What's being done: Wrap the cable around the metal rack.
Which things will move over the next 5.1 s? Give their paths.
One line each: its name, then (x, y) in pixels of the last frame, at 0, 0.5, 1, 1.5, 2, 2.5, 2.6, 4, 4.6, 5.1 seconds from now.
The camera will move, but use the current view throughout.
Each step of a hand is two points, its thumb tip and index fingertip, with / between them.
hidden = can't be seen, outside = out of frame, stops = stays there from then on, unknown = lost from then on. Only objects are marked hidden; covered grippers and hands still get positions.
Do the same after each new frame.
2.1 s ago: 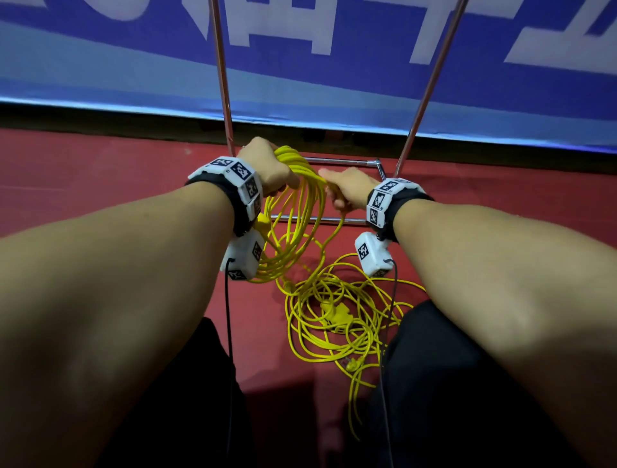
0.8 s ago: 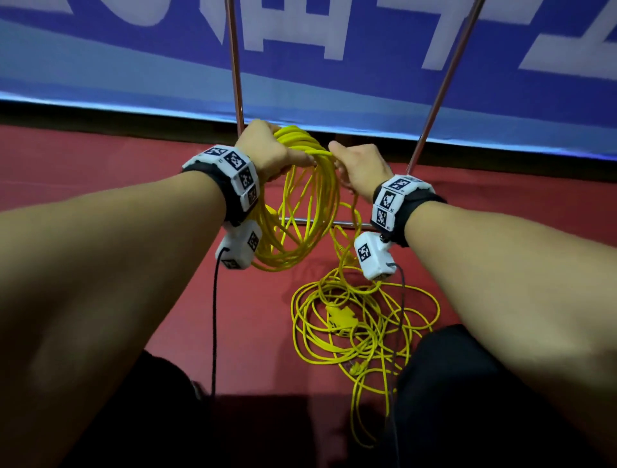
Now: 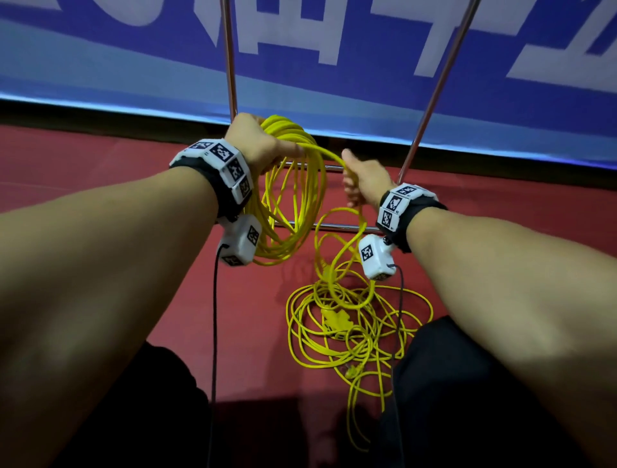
yellow extension cable: (289, 191) (280, 201) (280, 183) (270, 182) (255, 193) (269, 187) (276, 184) (285, 313) (286, 336) (286, 333)
left hand: (306, 150)/(282, 145) (301, 161)/(277, 157) (289, 140)/(267, 138) (275, 131)/(255, 135) (263, 141)/(237, 144) (282, 140)/(262, 145) (287, 134)/(267, 141) (304, 280)/(287, 285) (295, 297)/(284, 311) (293, 295)/(284, 308)
right hand: (340, 148)/(349, 180) (310, 183)/(336, 193) (331, 240)/(330, 216) (320, 232)/(333, 237) (352, 175)/(351, 188) (315, 213)/(323, 193) (304, 212)/(312, 203) (306, 316)/(313, 322) (297, 320)/(303, 311) (306, 309)/(314, 333)

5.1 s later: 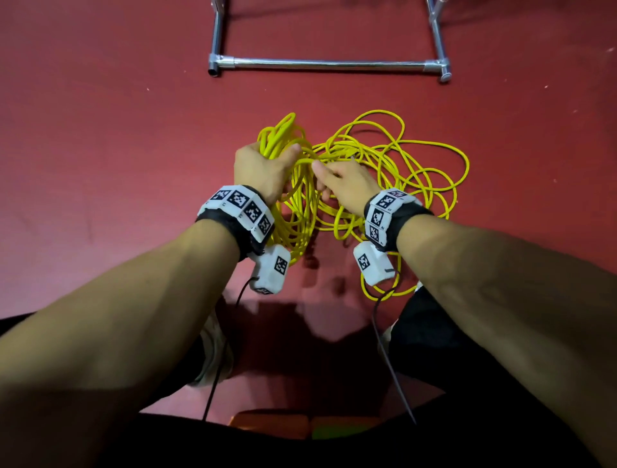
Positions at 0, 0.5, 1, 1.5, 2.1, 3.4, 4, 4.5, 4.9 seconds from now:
yellow extension cable: (291, 191) (290, 195) (287, 191) (280, 185) (289, 189) (295, 196) (296, 196) (289, 181) (292, 187)
left hand: (296, 144)/(286, 161) (297, 154)/(287, 165) (290, 151)/(284, 162) (272, 140)/(268, 151) (297, 159)/(291, 164) (321, 186)/(305, 168) (306, 168)/(291, 170) (292, 133)/(285, 138) (299, 149)/(289, 147)
right hand: (314, 162)/(325, 191) (340, 150)/(350, 168) (320, 188)/(332, 184) (318, 194)/(331, 214) (318, 172)/(326, 177) (352, 162)/(370, 159) (322, 151)/(348, 148) (331, 125)/(346, 135) (329, 158)/(341, 154)

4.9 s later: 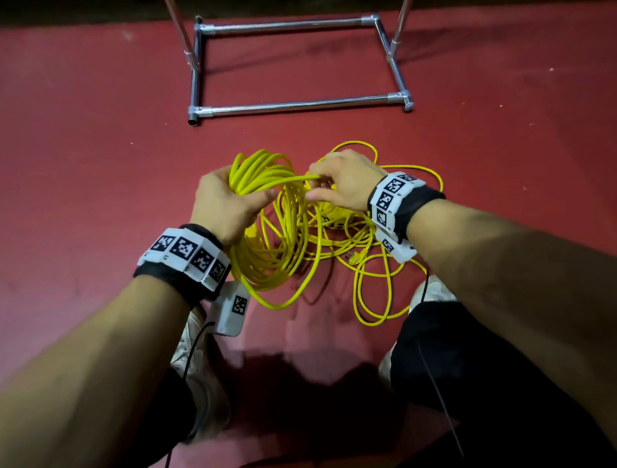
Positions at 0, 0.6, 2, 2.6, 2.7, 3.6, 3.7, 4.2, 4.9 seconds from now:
yellow extension cable: (272, 224) (255, 212) (254, 209) (257, 207) (250, 204) (241, 217) (237, 215) (270, 222) (257, 217)
left hand: (274, 188)/(264, 188) (262, 177)/(249, 176) (255, 165)/(242, 173) (249, 180)/(247, 168) (240, 171)/(236, 168) (230, 180)/(221, 187) (224, 178)/(218, 186) (277, 197)/(262, 179) (245, 180)/(231, 181)
right hand: (305, 193)/(317, 188) (312, 137)/(333, 155) (262, 192)/(247, 185) (270, 147)/(279, 151) (281, 129)/(288, 132) (286, 152)/(316, 144) (316, 151)/(343, 140) (257, 209)/(290, 199) (294, 123)/(325, 125)

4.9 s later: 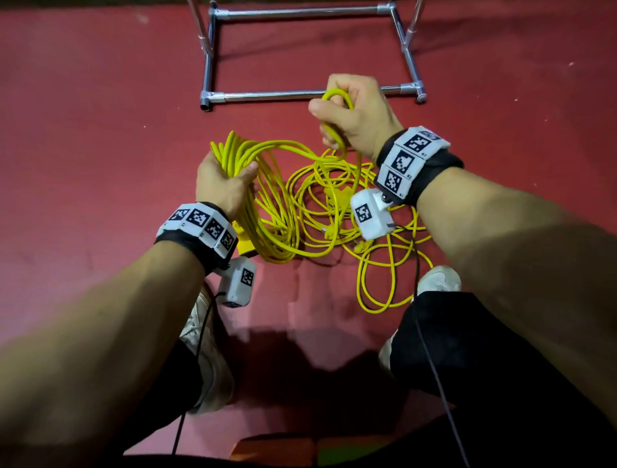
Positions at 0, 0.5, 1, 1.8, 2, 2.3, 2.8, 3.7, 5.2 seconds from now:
yellow extension cable: (266, 199) (255, 193) (267, 200) (276, 206) (276, 207) (275, 205) (267, 202) (258, 144) (292, 139)
left hand: (256, 162)/(242, 163) (262, 166)/(245, 159) (286, 175)/(264, 171) (293, 179)/(269, 164) (290, 177)/(268, 164) (275, 173)/(265, 159) (267, 168)/(258, 161) (228, 112)/(217, 109) (258, 125)/(247, 116)
right hand: (307, 105)/(337, 107) (330, 42)/(328, 68) (357, 98)/(347, 114) (335, 226)/(345, 230) (318, 239)/(335, 240) (308, 206)/(326, 208) (285, 255)/(281, 259) (320, 155)/(328, 157) (315, 140)/(328, 126)

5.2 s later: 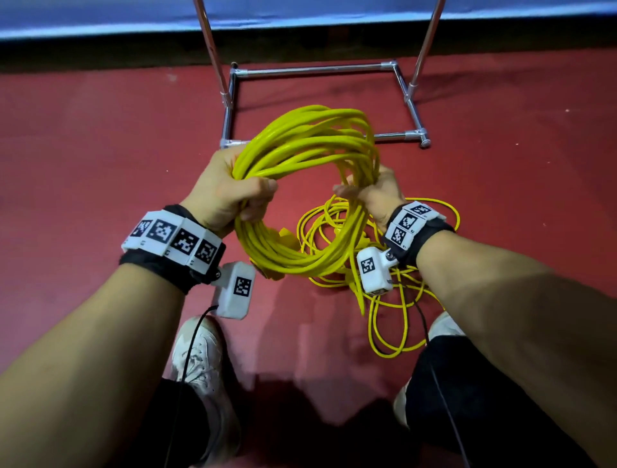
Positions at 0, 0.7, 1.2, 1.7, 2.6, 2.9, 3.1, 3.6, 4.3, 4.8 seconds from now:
yellow extension cable: (307, 191) (302, 175) (299, 107) (322, 148) (317, 106) (301, 25) outside outside outside outside
left hand: (278, 185)/(267, 176) (255, 196)/(245, 175) (258, 131)/(246, 102) (303, 180)/(298, 168) (275, 68)/(262, 76) outside outside outside unknown
right hand: (327, 189)/(339, 176) (333, 143)/(342, 145) (333, 58)/(344, 53) (329, 95)/(330, 82) (353, 115)/(367, 86) (342, 25)/(358, 2) outside outside unknown

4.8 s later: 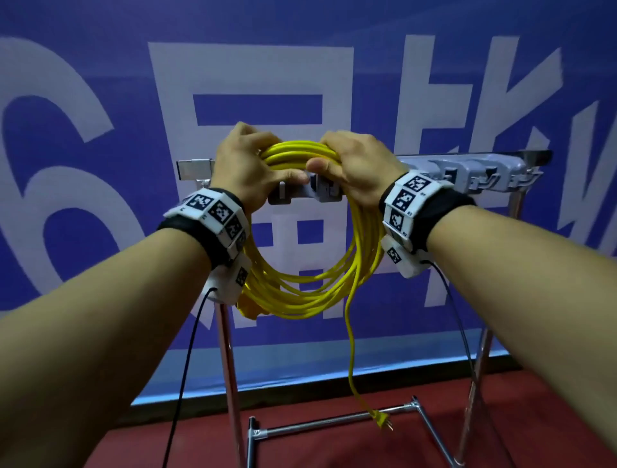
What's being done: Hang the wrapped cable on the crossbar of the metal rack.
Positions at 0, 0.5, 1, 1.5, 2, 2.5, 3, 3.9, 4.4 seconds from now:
yellow extension cable: (307, 230) (307, 243) (305, 248) (308, 249) (309, 255) (331, 288) (331, 288) hidden hidden
left hand: (311, 172)/(287, 148) (286, 151)/(287, 173) (270, 159)/(273, 156) (271, 168)/(265, 154) (276, 188)/(273, 175) (368, 372)/(373, 372) outside outside outside
right hand: (307, 159)/(330, 161) (319, 164)/(319, 157) (329, 168)/(341, 152) (343, 192)/(349, 170) (361, 213)/(364, 202) (435, 396)/(428, 396) outside outside outside

